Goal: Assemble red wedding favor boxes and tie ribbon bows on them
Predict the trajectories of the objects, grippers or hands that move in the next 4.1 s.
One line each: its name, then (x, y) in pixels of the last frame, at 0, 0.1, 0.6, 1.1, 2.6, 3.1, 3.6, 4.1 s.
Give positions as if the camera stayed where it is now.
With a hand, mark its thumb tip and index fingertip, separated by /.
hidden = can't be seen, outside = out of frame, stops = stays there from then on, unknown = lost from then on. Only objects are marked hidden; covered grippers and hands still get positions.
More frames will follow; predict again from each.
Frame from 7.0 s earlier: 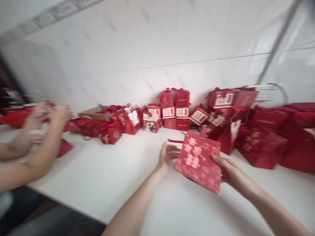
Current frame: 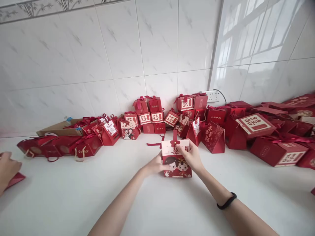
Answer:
cartoon couple favor box with red loop: (177, 159) (173, 160) (165, 165) (166, 166) (164, 168) stops
left hand: (175, 166)/(173, 153) (169, 148)/(168, 142) (167, 150)/(165, 149) (160, 152)/(170, 145) (165, 149)/(163, 154) (165, 150)/(162, 154) (167, 153)/(163, 153) (167, 154)/(163, 155)
right hand: (176, 145)/(179, 146) (173, 146)/(176, 148) (167, 152)/(172, 155) (165, 160)/(168, 144) (169, 154)/(173, 149) (168, 152)/(174, 158) (168, 151)/(180, 159) (169, 151)/(180, 161)

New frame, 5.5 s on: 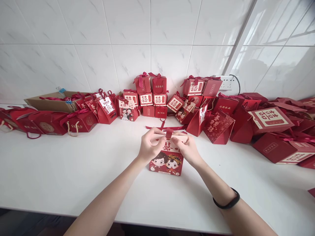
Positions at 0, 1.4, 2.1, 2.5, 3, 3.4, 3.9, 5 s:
cartoon couple favor box with red loop: (166, 157) (166, 158) (166, 157) (165, 157) (167, 157) (169, 159) stops
left hand: (166, 137)/(163, 137) (169, 135)/(165, 141) (169, 135)/(161, 143) (168, 133)/(162, 142) (169, 133)/(162, 144) (167, 135)/(162, 141) (170, 134)/(155, 142) (170, 134)/(158, 143)
right hand: (171, 137)/(171, 143) (171, 141)/(176, 149) (168, 138)/(175, 148) (169, 137)/(177, 148) (171, 133)/(171, 138) (172, 132)/(174, 133) (172, 133)/(174, 136) (171, 135)/(174, 137)

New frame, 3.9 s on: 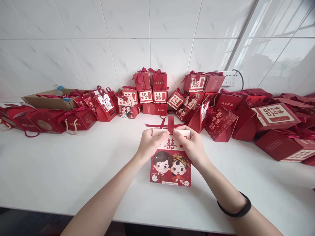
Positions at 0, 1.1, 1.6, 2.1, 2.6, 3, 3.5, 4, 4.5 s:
cartoon couple favor box with red loop: (171, 161) (170, 160) (183, 145) (184, 148) (188, 163) (172, 151) (169, 152) (171, 164) (170, 167)
left hand: (170, 132)/(155, 140) (170, 132)/(158, 141) (163, 128)/(170, 119) (168, 132)/(171, 120) (173, 150)/(184, 134) (167, 127)/(169, 130) (161, 126)/(167, 133) (170, 132)/(170, 132) (170, 130)/(164, 137)
right hand: (173, 130)/(174, 134) (172, 133)/(175, 135) (182, 129)/(179, 133) unknown

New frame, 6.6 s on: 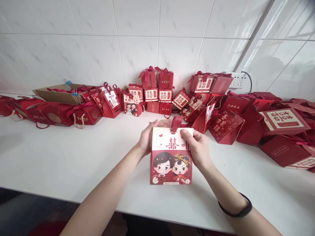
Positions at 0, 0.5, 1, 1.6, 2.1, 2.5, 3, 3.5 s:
cartoon couple favor box with red loop: (171, 157) (174, 164) (173, 173) (172, 165) (173, 169) (177, 170) (180, 175) (179, 176)
left hand: (165, 119)/(175, 127) (171, 125)/(167, 132) (170, 130)/(169, 136) (173, 125)/(172, 131) (176, 131)/(167, 139) (176, 134)/(179, 135) (176, 138)/(181, 131) (173, 138)/(182, 128)
right hand: (181, 131)/(184, 143) (175, 132)/(179, 142) (175, 139)/(175, 139) (178, 134)/(181, 139) (178, 137)/(180, 140) (182, 138)/(183, 140) (182, 139)/(184, 141) (185, 138)/(185, 142)

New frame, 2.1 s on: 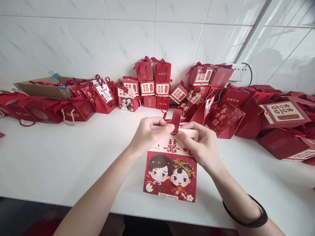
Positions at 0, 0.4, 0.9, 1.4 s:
cartoon couple favor box with red loop: (171, 167) (176, 169) (178, 174) (178, 175)
left hand: (174, 126)/(164, 135) (174, 129)/(177, 130) (174, 133)/(180, 126) (170, 134)/(180, 123)
right hand: (176, 133)/(178, 135) (180, 134)/(182, 136) (181, 134)/(183, 137) (184, 133)/(184, 138)

